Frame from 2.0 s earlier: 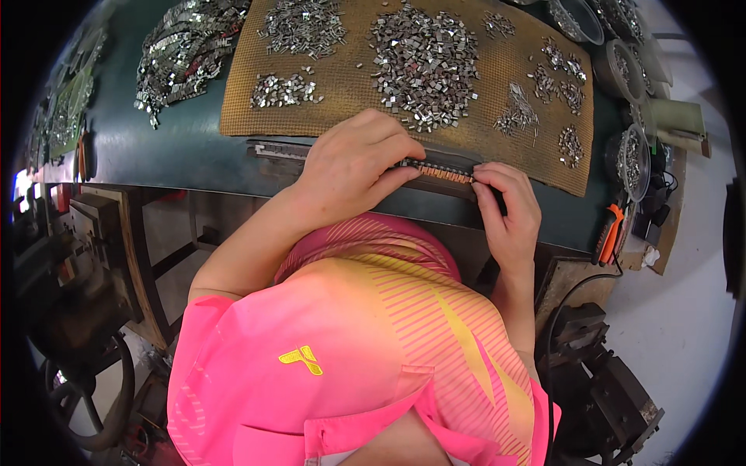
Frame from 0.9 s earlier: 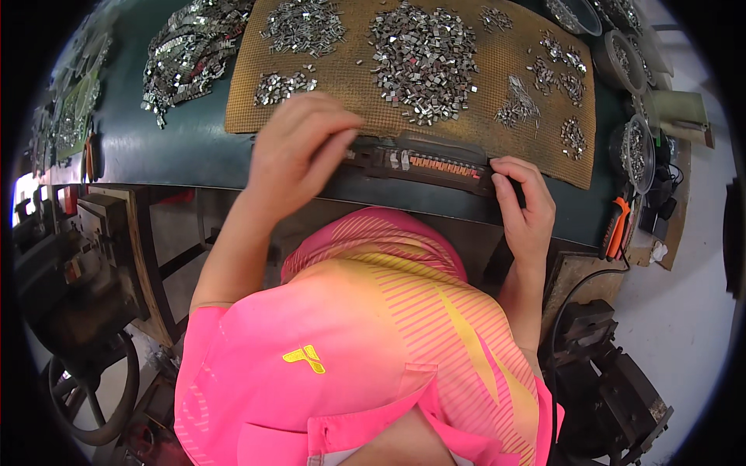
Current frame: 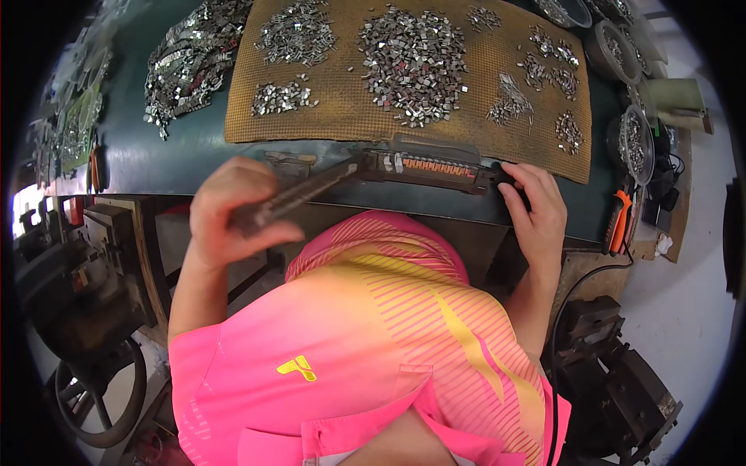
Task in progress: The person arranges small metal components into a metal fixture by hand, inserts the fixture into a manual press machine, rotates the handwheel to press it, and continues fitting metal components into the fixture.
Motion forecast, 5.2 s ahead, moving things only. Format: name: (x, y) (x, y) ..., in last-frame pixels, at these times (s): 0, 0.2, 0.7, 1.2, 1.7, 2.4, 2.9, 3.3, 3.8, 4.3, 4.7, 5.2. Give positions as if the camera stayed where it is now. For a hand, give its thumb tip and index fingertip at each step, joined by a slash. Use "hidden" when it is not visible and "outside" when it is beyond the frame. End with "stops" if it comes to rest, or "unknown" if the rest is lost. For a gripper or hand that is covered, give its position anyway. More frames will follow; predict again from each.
long hinged metal fixture: (408, 169) (427, 170) (452, 176) (435, 177) (430, 181) (430, 179) (418, 176) stops
strip of metal watch band links: (436, 164) (436, 164) (435, 169) (434, 174) (433, 179) (433, 177) (422, 176) stops
left hand: (302, 244)/(271, 196) (403, 241)/(404, 205) (431, 190)/(452, 160) (381, 185)/(390, 152) (385, 190)/(388, 161) (397, 193)/(398, 161) (333, 105)/(327, 90) (320, 65)/(311, 62) (291, 66)/(282, 64) (296, 94)/(296, 83) (313, 106)/(318, 96) (316, 112)/(325, 86)
right hand: (504, 186)/(508, 167) (502, 188)/(504, 164) (503, 187)/(506, 171) (481, 209)/(491, 185) (481, 216)/(482, 173) (511, 129)/(517, 128) (511, 150)/(515, 144) (508, 146)/(511, 138) (511, 155)/(512, 149) (480, 189)/(482, 180) (476, 185)/(480, 177) (474, 184)/(477, 175)

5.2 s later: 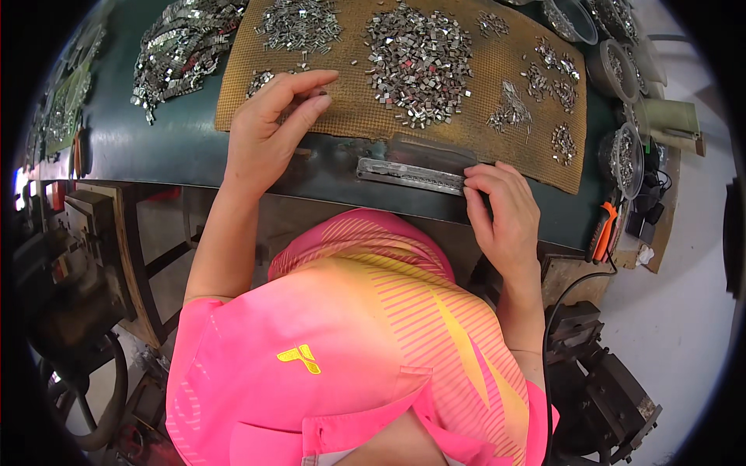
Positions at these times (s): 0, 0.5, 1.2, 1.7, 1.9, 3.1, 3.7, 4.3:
left hand: (315, 103)/(327, 77) (330, 112)/(336, 80) (397, 178)/(403, 169) (402, 178)/(410, 171) (395, 189)/(402, 180) (398, 182)/(405, 170) (397, 181)/(405, 169) unknown
right hand: (469, 188)/(474, 180) (469, 190)/(473, 187) (469, 198)/(469, 186) (472, 193)/(471, 180) (496, 174)/(497, 162) (505, 88)/(515, 93) (514, 92)/(517, 94) (512, 96)/(516, 98)

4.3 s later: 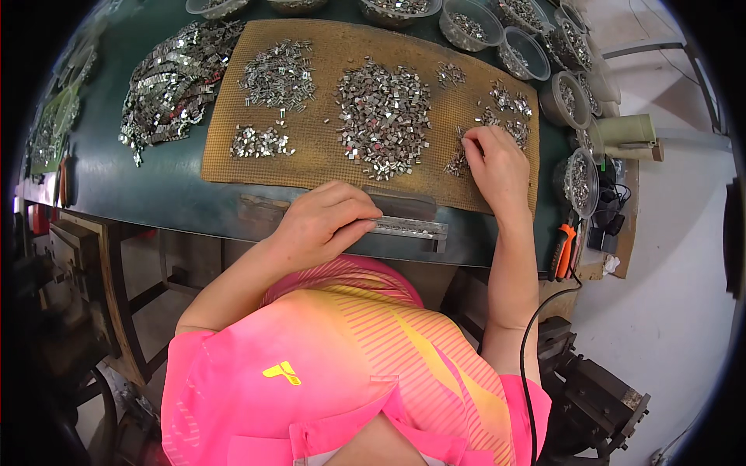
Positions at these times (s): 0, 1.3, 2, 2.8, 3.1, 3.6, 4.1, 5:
right hand: (468, 140)/(472, 141) (434, 231)/(434, 223) (437, 234)/(437, 223) (432, 234)/(434, 225) (438, 233)/(439, 223) (463, 168)/(467, 160) (476, 174)/(478, 167) (448, 226)/(450, 215)

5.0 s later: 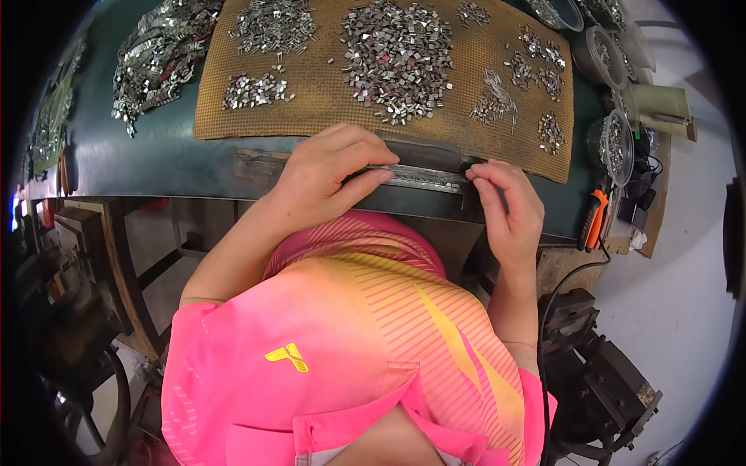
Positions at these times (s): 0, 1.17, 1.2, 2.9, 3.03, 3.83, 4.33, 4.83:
left hand: (379, 175)/(388, 159) (381, 177)/(390, 161) (381, 177)/(390, 161) (381, 176)/(388, 159) (386, 179)/(392, 164) (279, 56)/(276, 45) (282, 56)/(278, 45) (267, 57)/(264, 51)
right hand: (475, 179)/(477, 167) (450, 192)/(451, 175) (450, 193)/(452, 175) (502, 119)/(504, 115) (513, 131)/(513, 126) (471, 170)/(470, 161) (443, 183)/(445, 174) (441, 184)/(444, 175)

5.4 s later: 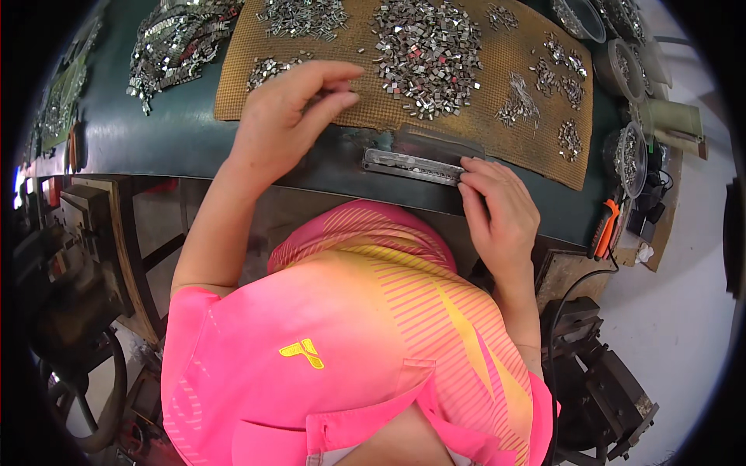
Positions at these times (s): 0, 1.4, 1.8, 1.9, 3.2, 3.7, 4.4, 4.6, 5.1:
left hand: (344, 95)/(351, 73) (407, 182)/(419, 168) (411, 184)/(425, 159) (410, 183)/(425, 159) (426, 192)/(434, 173) (349, 77)/(353, 57) (350, 44)/(344, 38) (347, 48)/(342, 43) (337, 51)/(330, 40)
right hand: (462, 185)/(468, 170) (499, 175)/(499, 162) (503, 131)/(501, 115) (500, 109)/(496, 93) (387, 21)/(376, 12) (420, 27)/(414, 18) (489, 168)/(486, 160) (473, 179)/(471, 171) (463, 179)/(463, 172)

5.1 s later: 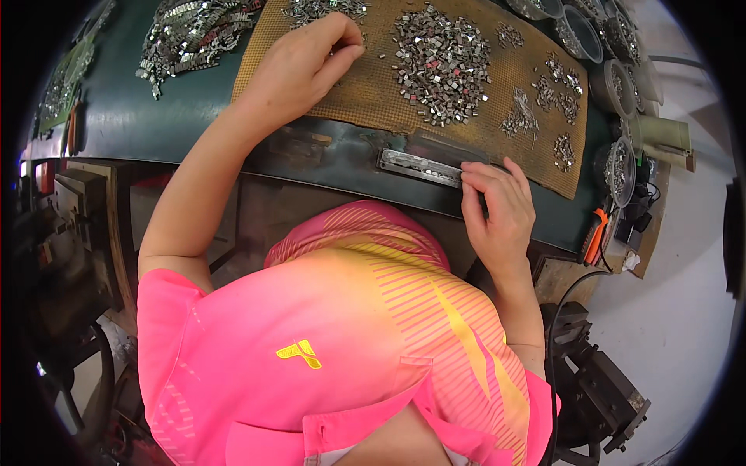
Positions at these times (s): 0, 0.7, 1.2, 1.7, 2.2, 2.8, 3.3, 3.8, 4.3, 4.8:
left hand: (358, 53)/(351, 43) (418, 131)/(418, 125) (449, 165)/(451, 153) (389, 110)/(387, 110) (381, 112)/(386, 108) (404, 139)/(411, 128) (432, 178)/(437, 170) (431, 184)/(439, 177) (435, 187)/(440, 177) (444, 188)/(449, 172)
right hand: (466, 183)/(468, 177) (469, 183)/(466, 162) (471, 166)/(475, 157) (466, 183)/(469, 175) (462, 183)/(463, 173) (464, 184)/(465, 173) (483, 180)/(483, 169) (480, 184)/(481, 173) (492, 173)/(490, 160) (415, 36)/(405, 26)

